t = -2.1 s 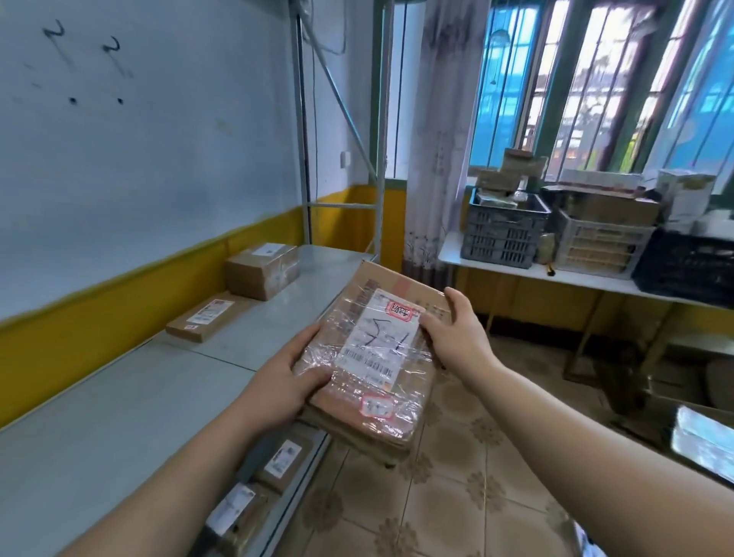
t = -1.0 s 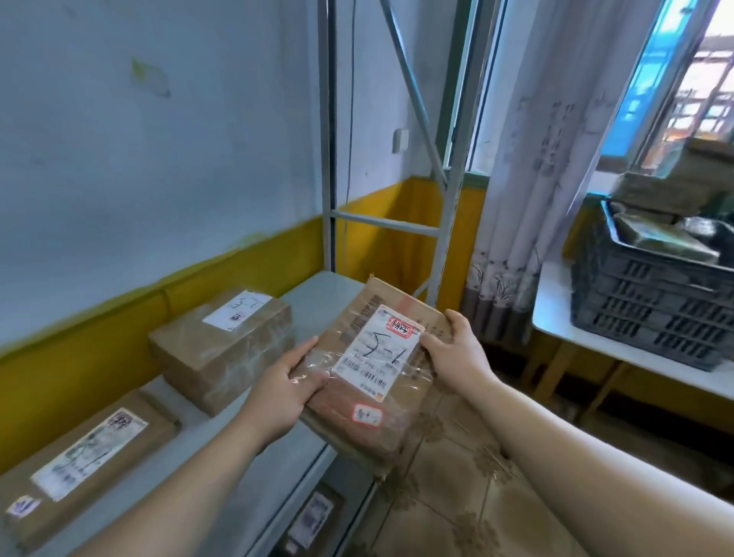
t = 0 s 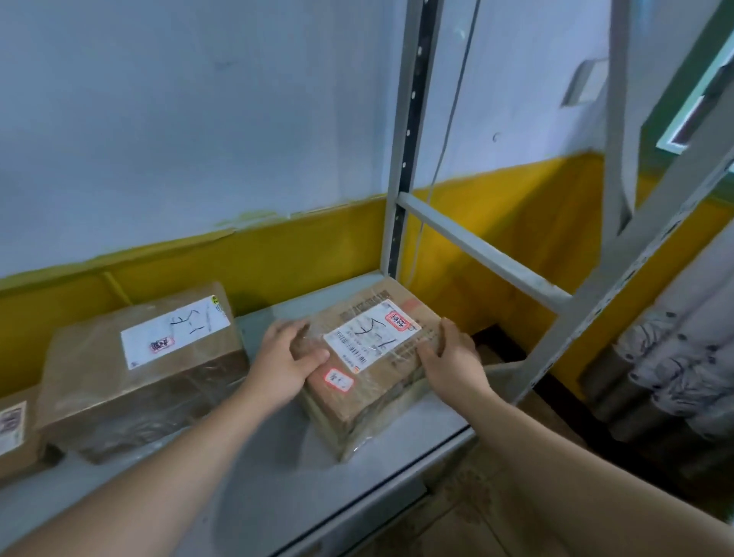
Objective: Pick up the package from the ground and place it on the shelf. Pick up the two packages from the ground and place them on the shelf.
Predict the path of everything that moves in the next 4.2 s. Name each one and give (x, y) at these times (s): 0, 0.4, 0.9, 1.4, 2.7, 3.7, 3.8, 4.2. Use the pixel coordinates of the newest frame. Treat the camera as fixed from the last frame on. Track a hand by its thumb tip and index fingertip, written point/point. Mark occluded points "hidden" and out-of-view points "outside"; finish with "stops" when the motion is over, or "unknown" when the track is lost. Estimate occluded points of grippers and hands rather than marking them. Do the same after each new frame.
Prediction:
large taped brown box with red stickers: (367, 362) (367, 327) (342, 305) (332, 291) (339, 309) hidden hidden hidden
left hand: (323, 350)/(307, 319) (266, 302)/(244, 280) (241, 327)/(208, 305) (241, 327)/(208, 305) (205, 361)/(180, 341) unknown
right hand: (419, 337)/(438, 316) (360, 333)/(360, 297) (320, 314)/(330, 282) (306, 300)/(317, 271) (231, 309)/(246, 277) unknown

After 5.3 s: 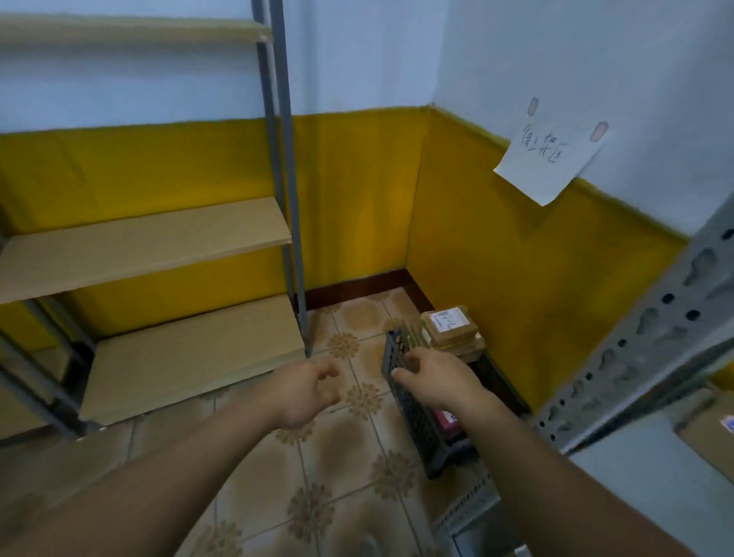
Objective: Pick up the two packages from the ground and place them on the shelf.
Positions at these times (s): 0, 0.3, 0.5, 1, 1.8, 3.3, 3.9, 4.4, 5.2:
brown package with yellow tape: (448, 327) (448, 327) (448, 327) (448, 327) (448, 327) (452, 329) (455, 327) (474, 286) (451, 183)
pink box: (446, 419) (446, 419) (446, 419) (446, 419) (446, 419) (448, 399) (472, 370) (493, 339) (473, 236)
left hand: (343, 389)/(337, 364) (353, 313)/(350, 301) (370, 293)/(369, 285) (413, 272)/(417, 275) (449, 328)/(460, 314) (450, 334)/(462, 316) (454, 324)/(466, 313) (460, 281)/(479, 266) (439, 179)/(465, 156)
right hand: (393, 367)/(407, 354) (404, 306)/(415, 309) (416, 292)/(430, 293) (453, 295)/(465, 304) (458, 363)/(469, 371) (451, 392)/(464, 409) (482, 364)/(496, 371) (504, 332)/(516, 338) (480, 219)/(515, 221)

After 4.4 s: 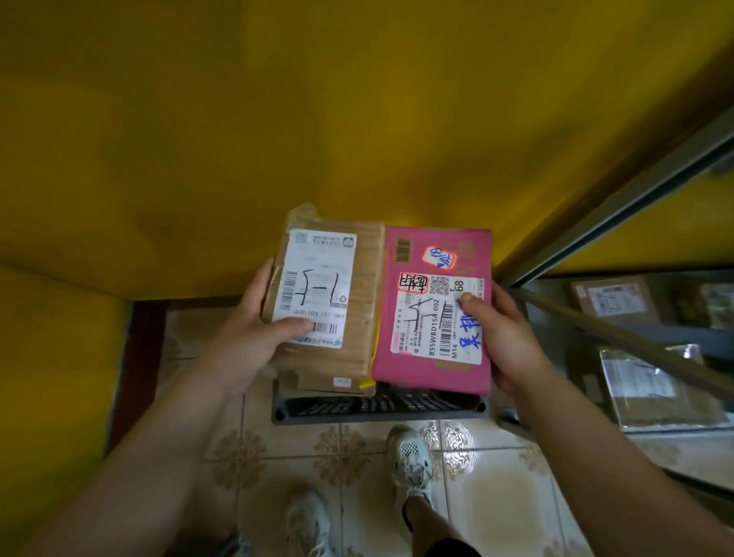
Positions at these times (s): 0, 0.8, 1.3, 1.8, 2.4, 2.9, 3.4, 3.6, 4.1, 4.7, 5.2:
brown package with yellow tape: (327, 296) hidden hidden hidden hidden hidden hidden hidden hidden outside outside
pink box: (434, 310) hidden hidden hidden hidden hidden hidden hidden outside outside outside

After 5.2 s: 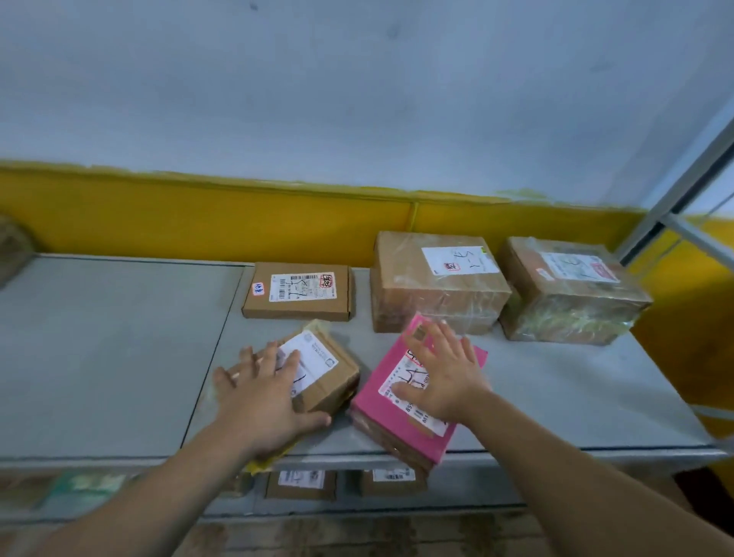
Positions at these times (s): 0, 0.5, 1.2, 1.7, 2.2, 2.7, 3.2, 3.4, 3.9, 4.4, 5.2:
brown package with yellow tape: (296, 385) (273, 375) (279, 375) (279, 376) (276, 375) (278, 374) (291, 378) (292, 376) (292, 379) (293, 380) hidden
pink box: (415, 390) (419, 389) (431, 391) (438, 388) (462, 393) (461, 391) (463, 381) (462, 384) (454, 387) (438, 368) (438, 368)
left hand: (330, 408)/(294, 342) (281, 405)/(295, 328) (328, 370)/(307, 321) (325, 371)/(307, 321) (344, 359)/(334, 322) (348, 375)/(334, 323) (356, 372)/(347, 326) (356, 369)/(347, 325) (356, 364)/(346, 325) (355, 371)/(333, 330) outside
right hand: (390, 380)/(404, 326) (395, 365)/(416, 324) (399, 361)/(422, 318) (397, 348)/(427, 327) (421, 373)/(439, 332) (422, 380)/(432, 330) (428, 352)/(458, 325) (426, 355)/(457, 327) (409, 372)/(427, 328) (410, 367)/(426, 327) outside

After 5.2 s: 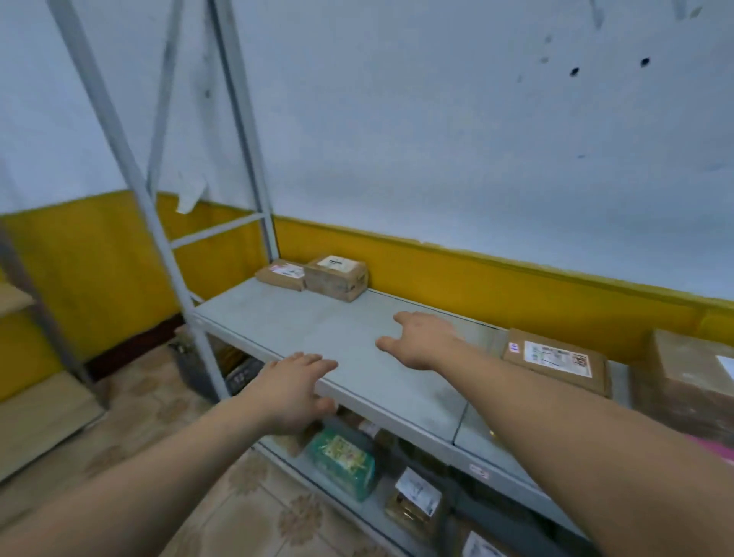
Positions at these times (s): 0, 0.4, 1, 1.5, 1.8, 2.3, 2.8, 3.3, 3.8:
left hand: (341, 396)/(339, 352) (167, 375)/(167, 346) (76, 324)/(69, 314) (57, 304)/(59, 299) (97, 291)/(104, 287) (132, 286)/(137, 284) (173, 296)/(181, 296) (212, 328)/(218, 317) (210, 329)/(216, 319)
right hand: (375, 336)/(397, 313) (199, 330)/(226, 316) (106, 308)/(125, 300) (98, 296)/(115, 299) (136, 286)/(148, 291) (172, 288)/(187, 293) (193, 301)/(204, 310) (228, 347)/(240, 353) (237, 372)/(253, 376)

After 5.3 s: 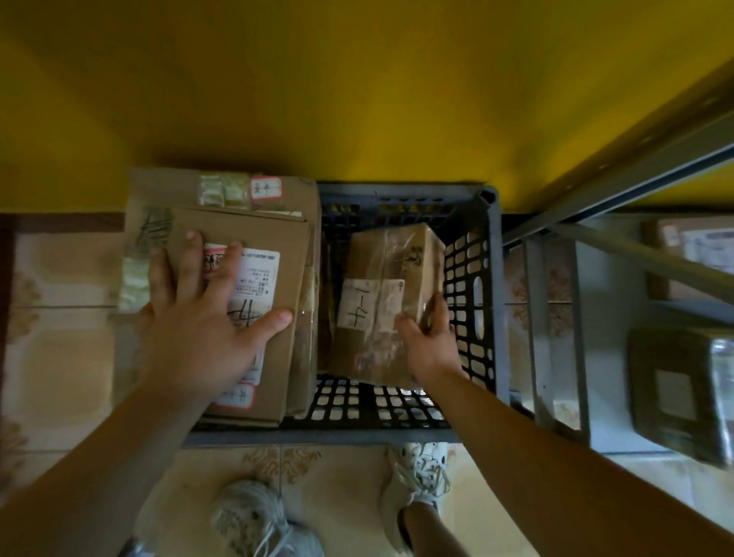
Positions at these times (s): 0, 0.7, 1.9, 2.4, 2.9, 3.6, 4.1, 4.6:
brown box wrapped in clear tape: (385, 304) (367, 308) hidden hidden hidden hidden hidden hidden
left hand: (286, 310)/(232, 239) (199, 372)/(188, 303) unknown
right hand: (392, 314)/(431, 283) (410, 325)/(435, 263) unknown

